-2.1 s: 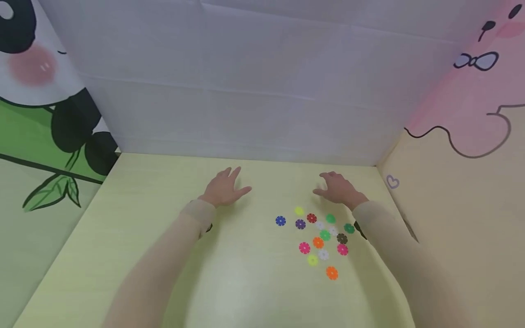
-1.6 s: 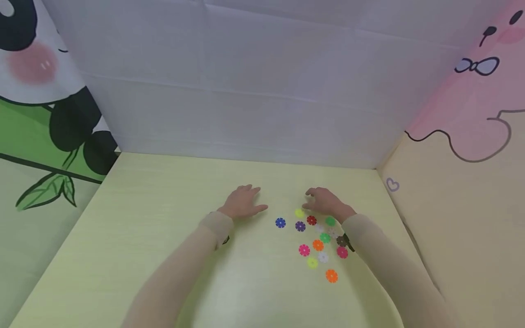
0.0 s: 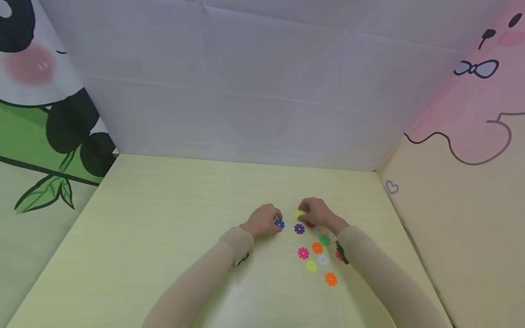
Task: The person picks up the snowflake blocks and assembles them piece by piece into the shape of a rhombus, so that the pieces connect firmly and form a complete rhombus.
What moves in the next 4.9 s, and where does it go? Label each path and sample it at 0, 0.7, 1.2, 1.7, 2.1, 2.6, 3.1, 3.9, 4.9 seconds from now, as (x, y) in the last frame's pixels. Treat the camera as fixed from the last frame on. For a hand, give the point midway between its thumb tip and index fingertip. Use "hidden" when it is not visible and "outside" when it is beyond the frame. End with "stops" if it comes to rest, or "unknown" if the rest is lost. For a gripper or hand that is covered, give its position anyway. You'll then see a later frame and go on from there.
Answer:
blue snowflake block: (280, 224) (278, 223) (274, 217) (270, 209) (270, 205) stops
yellow snowflake block: (299, 214) (298, 214) (296, 213) (293, 208) (288, 205) (283, 204) (281, 203) (278, 201) (275, 200)
left hand: (274, 223) (272, 223) (267, 214) (263, 206) (261, 202) stops
right hand: (291, 214) (291, 214) (290, 211) (287, 206) (281, 203) (278, 202) (274, 202) (272, 201) (269, 199)

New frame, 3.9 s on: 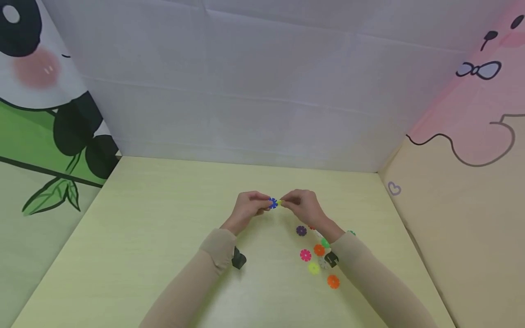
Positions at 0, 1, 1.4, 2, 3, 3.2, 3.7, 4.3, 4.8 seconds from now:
blue snowflake block: (273, 203) (271, 205) (271, 206) (267, 211) (263, 210) stops
yellow snowflake block: (280, 202) (277, 202) (276, 201) (274, 202) (270, 205) stops
right hand: (274, 202) (271, 200) (270, 200) (267, 201) (295, 212) (300, 217) (303, 223) (304, 225) (301, 220)

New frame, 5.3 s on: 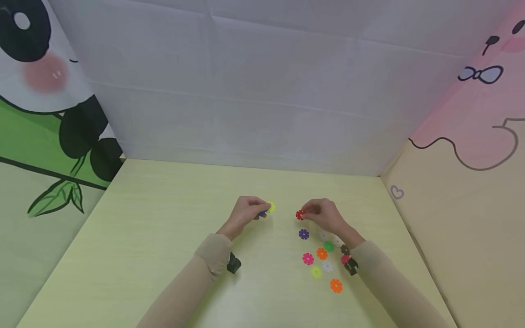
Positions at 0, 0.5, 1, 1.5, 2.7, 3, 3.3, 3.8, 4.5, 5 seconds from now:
yellow snowflake block: (271, 208) (271, 208) (271, 208) (272, 211) (275, 212) (275, 212) (275, 211) (278, 213) stops
red snowflake block: (300, 215) (292, 209) (287, 207) (284, 207) (282, 207) (281, 207) (280, 207) (282, 208) stops
left hand: (263, 206) (262, 206) (263, 206) (265, 208) (267, 207) (267, 207) (268, 207) (270, 207) (273, 211) (272, 211)
right hand: (294, 214) (286, 210) (281, 207) (278, 207) stops

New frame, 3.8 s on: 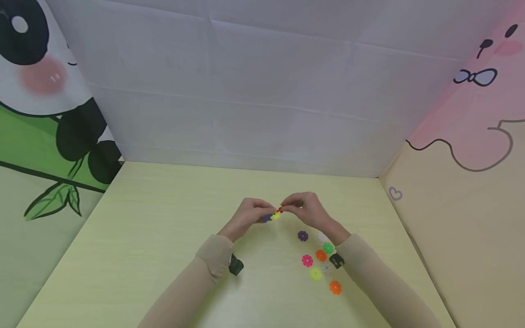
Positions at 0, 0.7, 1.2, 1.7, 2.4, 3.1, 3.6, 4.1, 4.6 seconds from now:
blue snowflake block: (267, 218) (268, 223) (267, 223) (264, 222) (261, 221) (256, 220) stops
yellow snowflake block: (276, 215) (276, 218) (274, 218) (272, 217) (269, 216) (264, 216) stops
red snowflake block: (281, 210) (281, 212) (280, 213) (278, 213) (275, 213) (271, 213) stops
dark green snowflake block: hidden hidden hidden hidden (351, 239) (351, 239) (352, 239) (355, 234) (334, 213)
left hand: (268, 209) (271, 212) (270, 213) (269, 212) (265, 213) (260, 211) stops
right hand: (274, 208) (272, 209) (273, 209) (284, 207) (315, 215) (336, 236) (342, 241) (344, 236) (324, 215)

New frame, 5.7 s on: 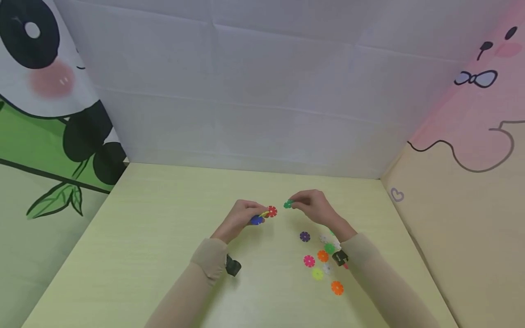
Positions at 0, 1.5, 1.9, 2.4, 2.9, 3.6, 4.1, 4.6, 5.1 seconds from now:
blue snowflake block: (258, 220) (257, 221) (257, 221) (257, 222) (257, 225) stops
dark green snowflake block: (288, 205) (279, 208) (278, 209) (276, 208) stops
right hand: (282, 204) (273, 208) (272, 208) (271, 209) (270, 207) (269, 208) (269, 206) (269, 205) (282, 206)

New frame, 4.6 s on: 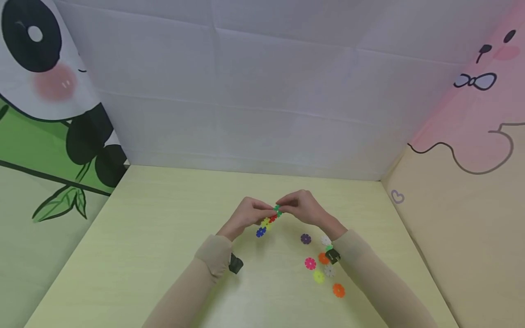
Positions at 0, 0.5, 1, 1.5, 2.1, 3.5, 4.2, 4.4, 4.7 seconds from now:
light green snowflake block: hidden (335, 234) (335, 234) (335, 234) (335, 233) (306, 211) (287, 211) (284, 212) (281, 212)
right hand: (271, 207) (284, 208) (309, 218) (324, 232) (326, 234) (300, 210) (282, 211) (279, 212) (277, 212)

